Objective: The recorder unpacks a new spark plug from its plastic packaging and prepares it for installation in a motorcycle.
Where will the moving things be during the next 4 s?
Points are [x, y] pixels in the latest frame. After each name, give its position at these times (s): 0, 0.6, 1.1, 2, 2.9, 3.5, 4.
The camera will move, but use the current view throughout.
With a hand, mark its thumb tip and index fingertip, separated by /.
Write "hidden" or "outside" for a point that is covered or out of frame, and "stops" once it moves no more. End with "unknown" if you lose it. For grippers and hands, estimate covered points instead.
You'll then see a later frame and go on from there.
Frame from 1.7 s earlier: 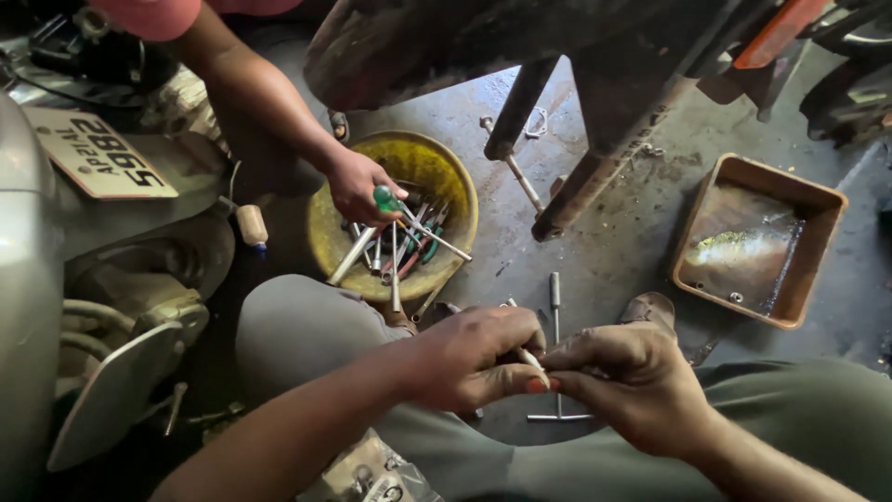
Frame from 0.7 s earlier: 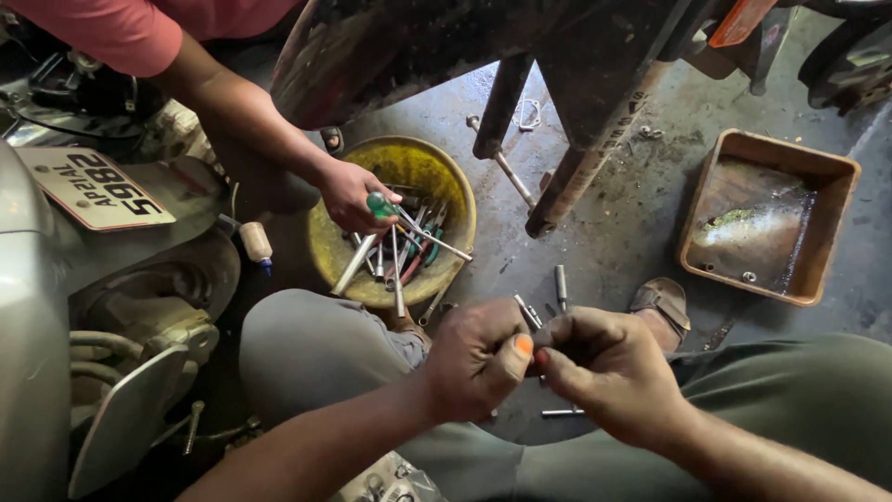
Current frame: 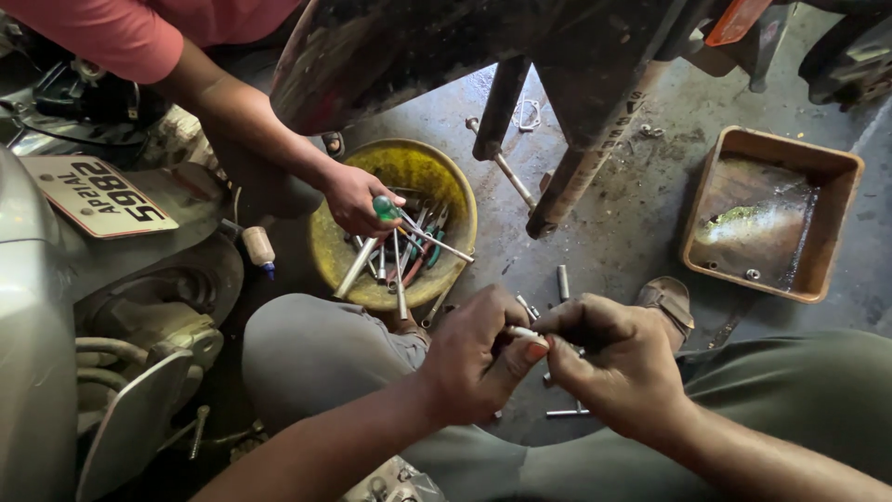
small metal plug-like part: [525, 335] [527, 343] [520, 364] [507, 355] [511, 336] [494, 350] [496, 350]
left hand: [540, 345]/[522, 329] [520, 341]/[521, 336] [533, 383]/[524, 357] [521, 356]/[514, 345] [506, 340]/[495, 348] [509, 345]/[490, 349] [512, 343]/[498, 345]
right hand: [543, 343]/[539, 334] [545, 359]/[533, 336] [544, 377]/[535, 363] [532, 356]/[532, 350] [519, 353]/[514, 347] [522, 358]/[516, 351] [519, 348]/[527, 350]

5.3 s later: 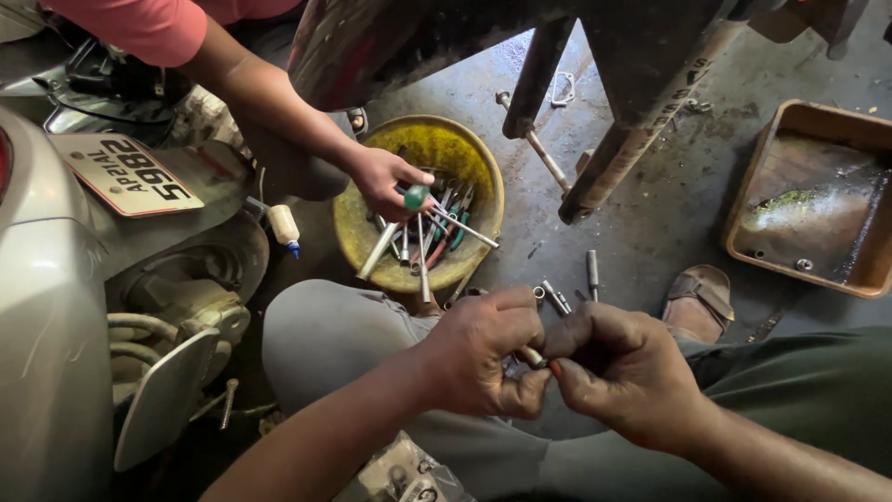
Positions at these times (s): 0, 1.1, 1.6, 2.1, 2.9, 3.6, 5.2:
small metal plug-like part: [530, 356] [521, 317] [525, 320] [507, 282] [541, 302] [548, 290] hidden
left hand: [537, 378]/[527, 353] [526, 329]/[524, 329] [530, 329]/[536, 319] [486, 281]/[484, 264] [546, 318]/[540, 293] [560, 314]/[551, 288] [585, 328]/[575, 321]
right hand: [557, 372]/[560, 360] [545, 363]/[544, 328] [538, 341]/[549, 321] [557, 310]/[559, 289] [557, 329]/[563, 303] [577, 309]/[565, 291] [590, 347]/[575, 323]

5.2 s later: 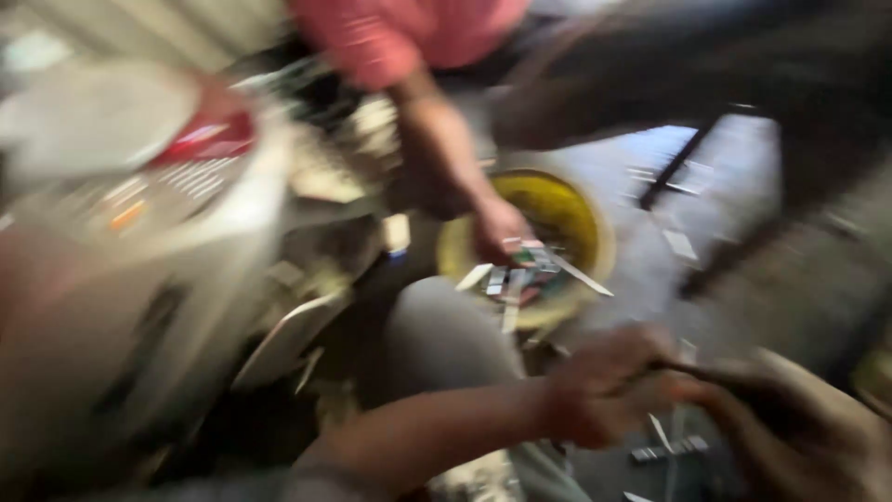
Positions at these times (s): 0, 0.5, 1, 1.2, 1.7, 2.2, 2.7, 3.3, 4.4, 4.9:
small metal plug-like part: hidden hidden hidden hidden hidden [648, 344] [643, 358] [647, 358] [658, 342] [666, 340]
left hand: [679, 396]/[668, 388] [679, 371]/[677, 364] [689, 365]/[686, 349] [674, 352]/[648, 370] [648, 323]/[645, 333] [660, 348]/[652, 331] [652, 368]/[646, 346] [664, 362]/[651, 359] [658, 334]/[652, 331] [662, 334]/[669, 331]

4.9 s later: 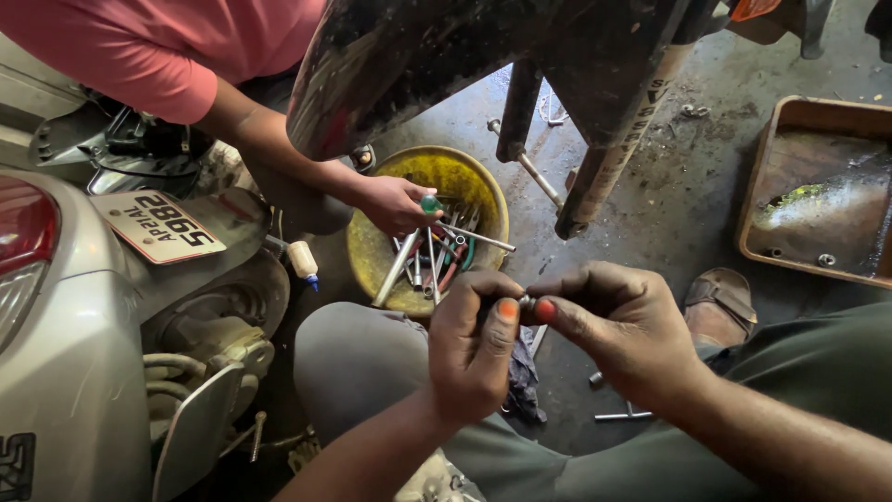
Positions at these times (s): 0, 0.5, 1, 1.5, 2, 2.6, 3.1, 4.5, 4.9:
small metal plug-like part: [521, 303] [470, 394] outside outside outside outside outside outside outside
left hand: [507, 303]/[513, 297] [481, 407]/[465, 374] outside outside outside outside outside outside outside
right hand: [549, 311]/[537, 296] [503, 397]/[496, 383] outside outside outside outside outside outside outside

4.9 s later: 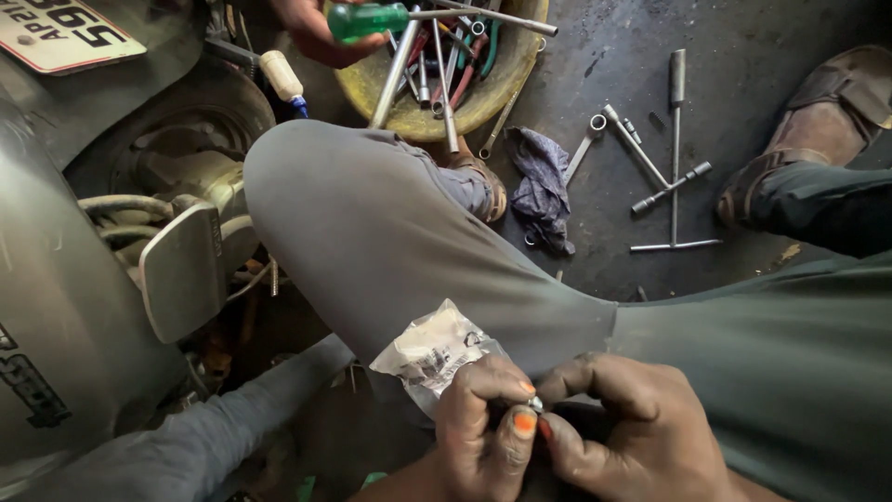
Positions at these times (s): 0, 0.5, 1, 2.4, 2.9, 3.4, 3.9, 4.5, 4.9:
small metal plug-like part: [530, 404] [525, 423] [529, 434] [500, 394] [499, 389] [498, 388] [505, 386] stops
left hand: [529, 420]/[519, 388] [531, 442]/[513, 407] [527, 442]/[519, 419] [516, 402]/[508, 387] [509, 395]/[502, 389] [507, 394]/[501, 390] [524, 388]/[512, 384] [530, 381]/[513, 370] [522, 383]/[509, 375]
right hand: [547, 432]/[549, 400] [545, 442]/[543, 421] [542, 453]/[543, 429] [528, 418]/[539, 413] [527, 417]/[537, 410] [535, 425]/[536, 408] [537, 414]/[538, 407] [543, 396]/[537, 393] [541, 402]/[528, 391]

